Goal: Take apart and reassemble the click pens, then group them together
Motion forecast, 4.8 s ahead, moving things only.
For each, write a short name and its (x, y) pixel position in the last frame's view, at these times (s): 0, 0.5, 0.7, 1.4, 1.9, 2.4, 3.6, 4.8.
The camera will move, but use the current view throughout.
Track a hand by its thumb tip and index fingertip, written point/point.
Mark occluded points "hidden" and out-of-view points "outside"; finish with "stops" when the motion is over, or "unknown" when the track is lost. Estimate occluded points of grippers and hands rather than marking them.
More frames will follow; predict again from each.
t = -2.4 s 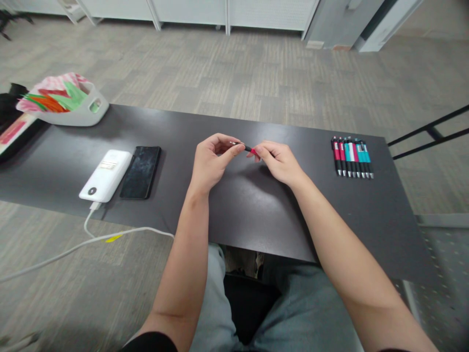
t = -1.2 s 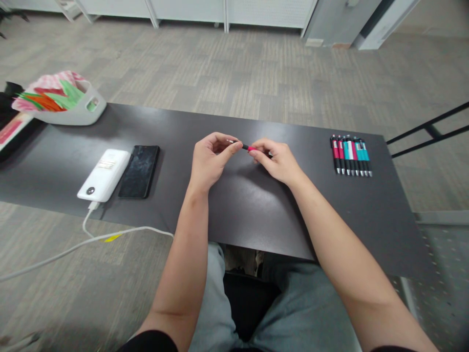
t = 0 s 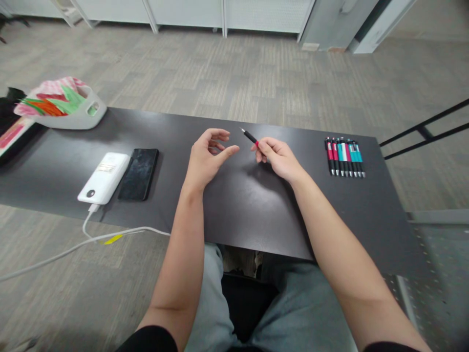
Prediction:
left hand: (239, 148)/(227, 136) (230, 151)/(228, 152) (236, 137)/(231, 138) (241, 139)/(230, 139) (240, 146)/(236, 145) (240, 150)/(238, 147) (241, 142)/(235, 151) (242, 137)/(233, 155)
right hand: (257, 139)/(253, 153) (254, 142)/(256, 145) (253, 144)/(256, 145) (256, 141)/(260, 142) (254, 145)/(254, 144) (253, 148)/(251, 148) (251, 149)/(250, 151) (249, 150)/(249, 152)

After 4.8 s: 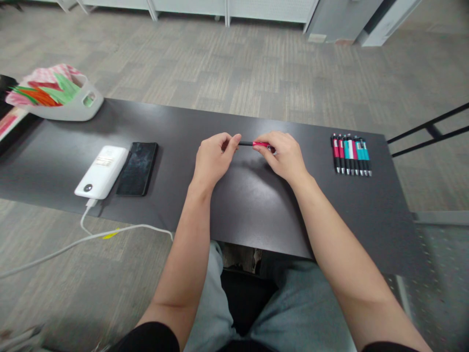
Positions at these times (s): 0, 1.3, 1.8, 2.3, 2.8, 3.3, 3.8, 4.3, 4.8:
red click pen with black grip: (256, 144) (271, 136) (271, 142) (272, 141) (269, 138) (314, 142) (331, 151) stops
left hand: (245, 132)/(234, 151) (255, 151)/(249, 154) (247, 145)/(244, 151) (247, 147)/(244, 151) (266, 158)/(261, 153) (267, 155)/(259, 151) (266, 157)/(261, 157) stops
right hand: (252, 146)/(251, 147) (275, 121)/(279, 110) (270, 123)/(274, 112) (273, 120)/(279, 108) (258, 125)/(266, 117) (303, 145)/(305, 143) (332, 155)/(332, 153) (333, 153)/(332, 148) (334, 154)/(330, 149)

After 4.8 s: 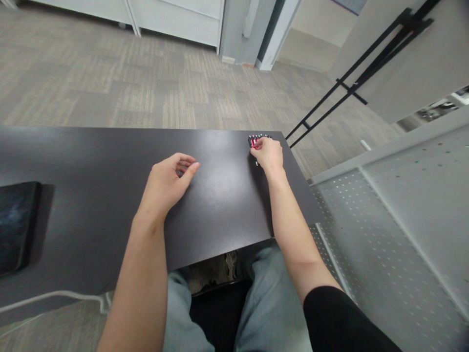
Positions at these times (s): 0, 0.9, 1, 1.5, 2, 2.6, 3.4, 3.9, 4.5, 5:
left hand: (198, 166)/(195, 166) (191, 167)/(191, 169) (189, 174)/(190, 174) (176, 206)/(155, 189) (179, 206)/(156, 185) (180, 207)/(158, 185) (179, 207)/(154, 186) (178, 210)/(157, 188) (176, 208)/(157, 189) unknown
right hand: (256, 151)/(253, 148) (228, 198)/(228, 194) (233, 200)/(232, 193) (241, 174)/(244, 163) (237, 164)/(248, 152) (237, 166)/(249, 152) (217, 201)/(208, 189) (217, 204)/(212, 188) (218, 200)/(216, 182) outside

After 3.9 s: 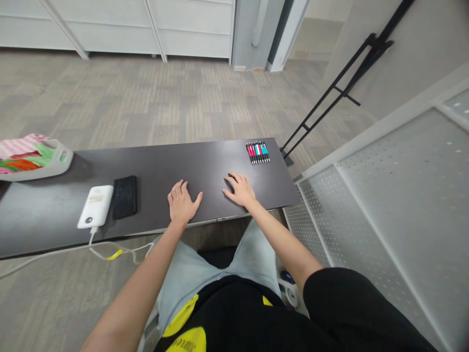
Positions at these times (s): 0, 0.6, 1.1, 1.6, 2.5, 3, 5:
right hand: (223, 190)/(220, 180) (224, 187)/(224, 176) (223, 286)/(222, 291) (226, 267)/(223, 266) unknown

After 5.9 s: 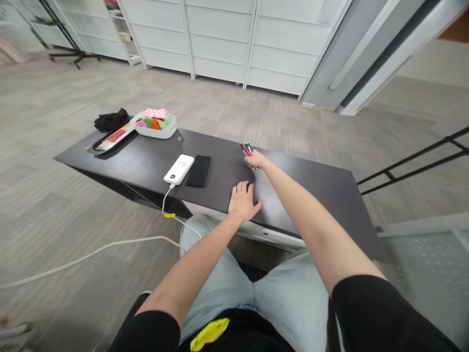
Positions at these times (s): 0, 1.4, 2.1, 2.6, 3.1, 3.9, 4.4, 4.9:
bunch of colored click pens: (249, 154) (223, 160) stops
teal click pen with black grip: hidden (239, 158) (239, 158) (235, 161) (233, 163) (267, 182) (290, 183) (270, 194)
left hand: (260, 200)/(256, 186) (261, 200)/(256, 186) (239, 161)/(236, 155) (243, 157)/(239, 151) (248, 152)/(244, 145) (261, 175)/(251, 177) (268, 184)/(262, 183) (263, 182)/(269, 183)
right hand: (240, 160)/(244, 158) (267, 175)/(266, 167) (291, 197)/(289, 184) (291, 197)/(290, 190) (290, 198)/(291, 190) (288, 199)/(286, 193) (282, 177)/(277, 186) (269, 192)/(266, 200)

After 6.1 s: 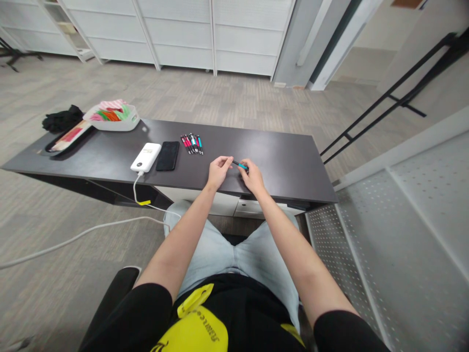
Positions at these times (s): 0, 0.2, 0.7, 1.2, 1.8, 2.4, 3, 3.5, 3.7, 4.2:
left hand: (236, 154)/(231, 161) (235, 154)/(231, 161) (226, 153)/(225, 152) (219, 157)/(221, 155) (234, 156)/(239, 157) (231, 155)/(231, 161) (233, 158)/(231, 163) (235, 156)/(231, 164) (233, 155)/(230, 163) (217, 149)/(220, 153)

